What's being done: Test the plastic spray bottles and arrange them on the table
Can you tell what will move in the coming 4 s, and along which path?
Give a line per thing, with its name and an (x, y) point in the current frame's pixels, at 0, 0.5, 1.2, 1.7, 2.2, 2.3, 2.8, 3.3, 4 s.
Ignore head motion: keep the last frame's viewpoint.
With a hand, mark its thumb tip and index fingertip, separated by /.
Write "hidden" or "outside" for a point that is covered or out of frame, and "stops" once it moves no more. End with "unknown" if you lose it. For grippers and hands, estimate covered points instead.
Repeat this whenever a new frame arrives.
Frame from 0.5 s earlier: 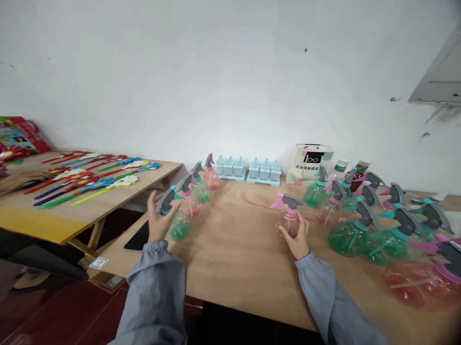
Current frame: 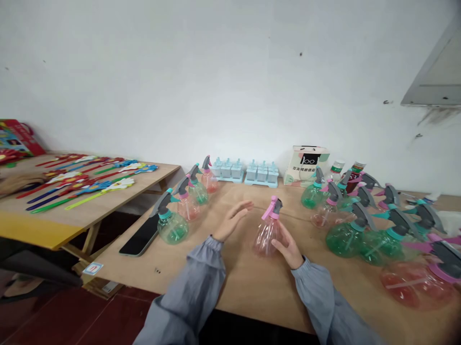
pink spray bottle with pink trigger: (268, 232) (269, 230) (260, 230) (254, 230) (250, 234) (250, 234) (250, 233) (248, 234) (257, 220)
green spray bottle with teal trigger: (346, 235) (346, 235) (346, 235) (346, 235) (347, 234) (346, 234) (320, 229) (297, 230) (289, 224)
left hand: (247, 209)/(252, 205) (261, 207)/(267, 206) (256, 205)/(260, 206) (253, 211)/(254, 208) (253, 215)/(255, 206) (254, 215)/(257, 203) (254, 215)/(258, 206) (255, 217)/(263, 211) (260, 206)/(268, 201)
right hand: (273, 238)/(273, 219) (282, 223)/(261, 227) (283, 228)/(276, 228) unknown

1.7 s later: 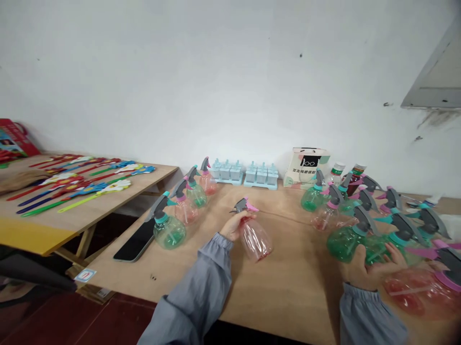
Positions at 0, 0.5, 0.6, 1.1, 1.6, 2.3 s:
pink spray bottle with pink trigger: (253, 235) (249, 238) (249, 239) (249, 238) (247, 239) (256, 225)
green spray bottle with teal trigger: (349, 240) (349, 239) (348, 238) (321, 233) (297, 234) (289, 228)
left hand: (252, 214)/(253, 211) (252, 219)/(255, 209) (253, 219)/(256, 206) (253, 219)/(258, 210) (254, 221)/(262, 215) (259, 210)/(267, 204)

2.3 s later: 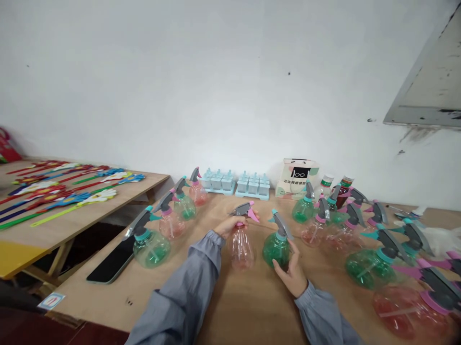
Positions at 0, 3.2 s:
pink spray bottle with pink trigger: (242, 242) (217, 192)
green spray bottle with teal trigger: (277, 245) (238, 239)
left hand: (247, 226)/(256, 219) (245, 230)/(246, 212)
right hand: (275, 259)/(288, 240) (314, 227)/(346, 220)

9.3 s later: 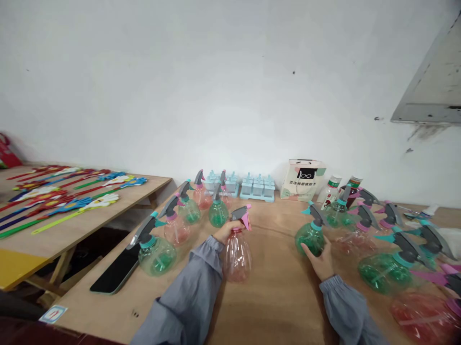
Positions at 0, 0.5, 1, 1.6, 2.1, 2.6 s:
pink spray bottle with pink trigger: (237, 250) (235, 251) (232, 251) (237, 251) (229, 249) (202, 229)
right hand: (302, 243)/(319, 233) (299, 247)/(315, 236) (298, 248)/(312, 235) stops

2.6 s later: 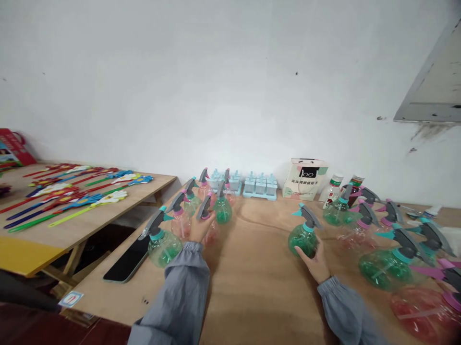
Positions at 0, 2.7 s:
green spray bottle with teal trigger: (303, 237) (248, 258)
pink spray bottle with pink trigger: (426, 308) (323, 269)
left hand: (215, 211)/(209, 199) (256, 229)/(261, 219)
right hand: (296, 247)/(311, 234) (308, 271)/(327, 255)

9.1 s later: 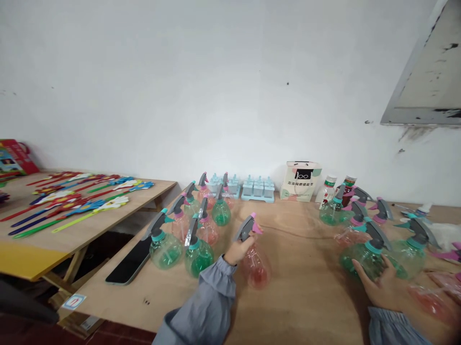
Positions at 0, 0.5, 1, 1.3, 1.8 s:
pink spray bottle with pink trigger: (254, 259) (253, 258) (249, 251) (250, 249) (247, 241)
green spray bottle with teal trigger: hidden hidden (303, 245) (294, 241) (291, 240)
left hand: (258, 235)/(257, 235) (253, 228)/(253, 225) (250, 228)/(247, 229) (251, 226)/(248, 226) (255, 225)/(249, 210)

